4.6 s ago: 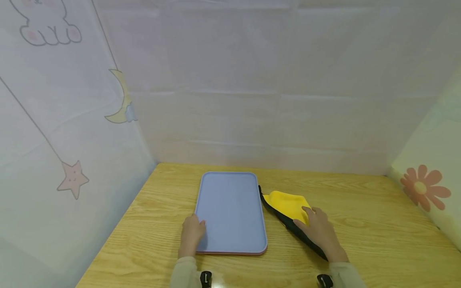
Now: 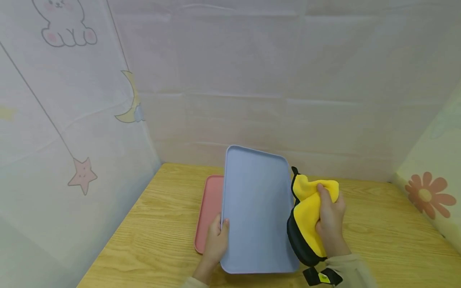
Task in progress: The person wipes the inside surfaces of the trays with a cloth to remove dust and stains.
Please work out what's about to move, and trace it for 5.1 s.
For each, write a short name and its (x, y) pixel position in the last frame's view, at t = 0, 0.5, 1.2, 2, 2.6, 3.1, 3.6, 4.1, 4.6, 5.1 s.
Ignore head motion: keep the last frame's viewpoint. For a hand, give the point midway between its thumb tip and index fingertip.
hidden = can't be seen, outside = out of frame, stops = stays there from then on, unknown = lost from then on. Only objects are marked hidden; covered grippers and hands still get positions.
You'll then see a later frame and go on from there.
blue plastic tray: (259, 210) (275, 219) (285, 227) (292, 228) (296, 228) (290, 226) (280, 222) stops
yellow and black cloth: (310, 216) (289, 216) (279, 215) (280, 212) (287, 201) (298, 201) (307, 202) (307, 204) (303, 206) (299, 206)
left hand: (234, 218) (251, 230) (259, 238) (265, 237) (265, 242) (261, 240) (255, 235) stops
right hand: (327, 184) (303, 182) (265, 189) (275, 181) (285, 169) (296, 172) (314, 176) (316, 179) (312, 180) (301, 178)

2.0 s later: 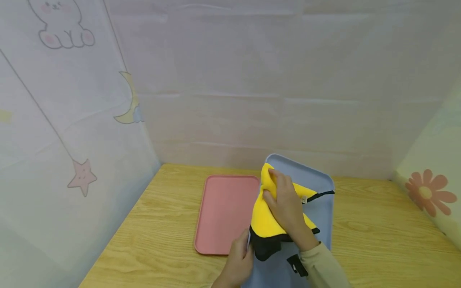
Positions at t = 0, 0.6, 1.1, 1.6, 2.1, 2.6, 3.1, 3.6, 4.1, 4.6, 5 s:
blue plastic tray: (292, 228) (296, 227) (290, 226) (279, 222) (278, 222) (278, 222) (280, 223) (281, 224) (282, 224) (283, 222) (278, 218)
yellow and black cloth: (279, 212) (286, 200) (297, 201) (307, 201) (307, 203) (303, 205) (298, 206) (283, 207) (275, 208) (283, 209) (293, 209)
left hand: (265, 237) (265, 242) (261, 239) (255, 235) (255, 235) (255, 237) (257, 237) (258, 238) (262, 237) (259, 237) (255, 233)
right hand: (274, 181) (284, 169) (295, 171) (313, 176) (315, 178) (312, 179) (301, 178) (280, 176) (266, 177) (274, 179) (285, 180)

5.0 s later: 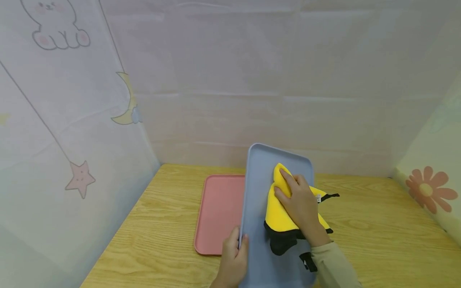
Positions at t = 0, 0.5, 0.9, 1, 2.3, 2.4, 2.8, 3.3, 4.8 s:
blue plastic tray: (278, 218) (270, 212) (271, 214) (271, 215) (277, 219) (277, 219) (276, 220) (271, 215) (261, 210)
yellow and black cloth: (292, 209) (299, 211) (299, 214) (297, 214) (272, 219) (272, 219) (273, 219) (282, 219) (284, 229)
left hand: (255, 234) (248, 230) (249, 230) (250, 230) (253, 234) (253, 234) (253, 236) (246, 237) (241, 229)
right hand: (285, 180) (297, 183) (297, 185) (296, 185) (259, 186) (258, 187) (258, 190) (271, 191) (275, 197)

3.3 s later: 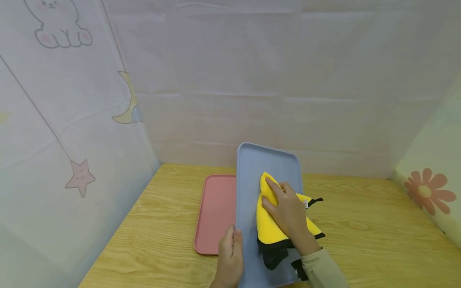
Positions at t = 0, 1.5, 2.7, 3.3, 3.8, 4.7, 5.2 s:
blue plastic tray: (272, 215) (262, 209) (264, 209) (259, 208) (253, 205) stops
yellow and black cloth: (282, 219) (285, 229) (264, 237) (281, 239) (297, 237) (287, 242) (267, 247)
left hand: (246, 237) (241, 228) (240, 229) (235, 229) (231, 226) stops
right hand: (271, 191) (275, 198) (242, 215) (261, 214) (287, 209) (276, 213) (249, 221)

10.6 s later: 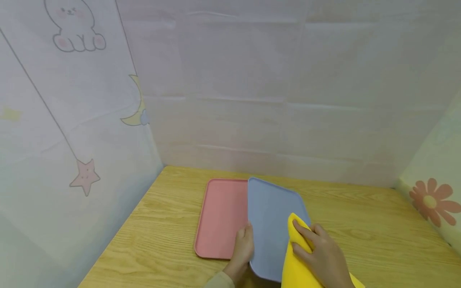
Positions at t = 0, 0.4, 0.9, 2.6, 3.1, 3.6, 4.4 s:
blue plastic tray: (280, 230) (285, 230) (289, 232) (307, 234) (309, 236) (313, 237) (312, 237)
yellow and black cloth: (308, 259) (306, 260) (304, 260) (298, 263) stops
left hand: (258, 229) (263, 230) (265, 232) (287, 240) (291, 239) (292, 235) (268, 228)
right hand: (298, 234) (297, 235) (294, 237) (286, 243) stops

